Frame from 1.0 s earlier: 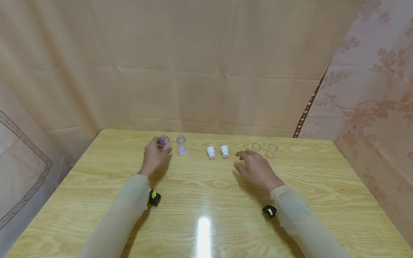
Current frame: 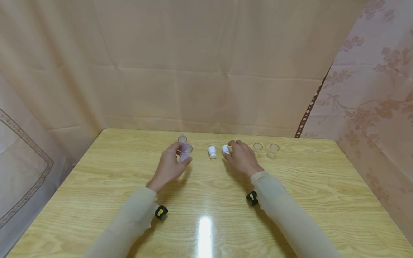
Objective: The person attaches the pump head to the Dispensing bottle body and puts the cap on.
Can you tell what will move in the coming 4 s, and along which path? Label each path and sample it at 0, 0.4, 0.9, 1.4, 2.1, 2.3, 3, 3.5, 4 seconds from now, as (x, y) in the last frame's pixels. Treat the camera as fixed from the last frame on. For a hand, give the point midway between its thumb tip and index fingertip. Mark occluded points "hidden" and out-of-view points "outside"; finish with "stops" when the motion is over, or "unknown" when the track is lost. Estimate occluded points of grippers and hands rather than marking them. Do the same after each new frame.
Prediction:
clear dispensing bottle body: (185, 153) (192, 157) (196, 160) (198, 160) (202, 160) (204, 161) (207, 164) stops
white pump head: (225, 150) (225, 149) (226, 150) (229, 151) (237, 155) (240, 157) (241, 159) (236, 160) (230, 161)
left hand: (189, 153) (196, 158) (200, 161) (203, 161) (206, 160) (208, 162) (210, 165) (211, 167) (212, 167)
right hand: (226, 149) (224, 149) (226, 151) (229, 150) (236, 156) (237, 158) (238, 160) (232, 161) (228, 162)

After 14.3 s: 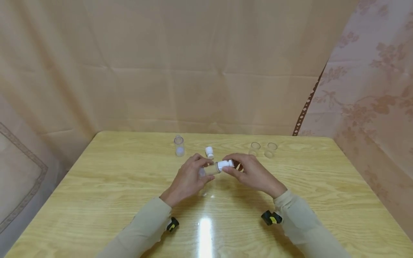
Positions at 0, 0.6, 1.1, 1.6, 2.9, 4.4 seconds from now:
right hand: (222, 167) (221, 165) (224, 166) (224, 165) (235, 161) (251, 148)

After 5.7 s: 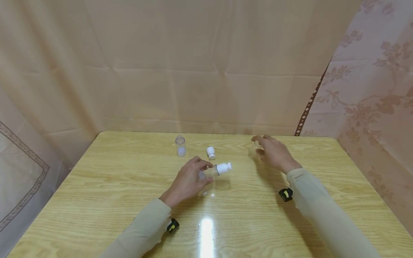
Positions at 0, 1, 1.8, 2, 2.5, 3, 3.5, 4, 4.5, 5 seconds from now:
clear dispensing bottle body: (208, 173) (206, 169) (207, 168) (206, 169) (209, 169) (210, 169) (212, 167) (210, 168) (215, 158) (226, 147)
white pump head: (224, 168) (221, 164) (221, 163) (222, 163) (224, 162) (225, 162) (226, 160) (225, 160) (225, 146) (232, 135)
clear plastic cap: (257, 145) (248, 150) (237, 156) (235, 158) (231, 159) (228, 161) (227, 159) (226, 159) (226, 144) (232, 134)
left hand: (213, 174) (212, 171) (212, 170) (213, 170) (214, 170) (215, 170) (218, 169) (218, 169) (221, 158) (232, 146)
right hand: (255, 146) (248, 148) (239, 155) (237, 156) (231, 159) (229, 161) (229, 159) (227, 157) (238, 161) (240, 173)

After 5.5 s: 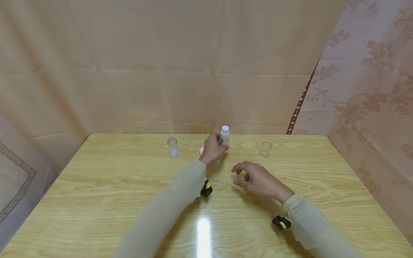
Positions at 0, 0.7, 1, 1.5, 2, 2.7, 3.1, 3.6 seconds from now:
left hand: (227, 142) (228, 141) (228, 140) (214, 134) (194, 139) (179, 158) (170, 153) (173, 147)
right hand: (234, 177) (234, 179) (234, 179) (229, 173) (212, 161) (202, 153) (205, 155) (209, 154)

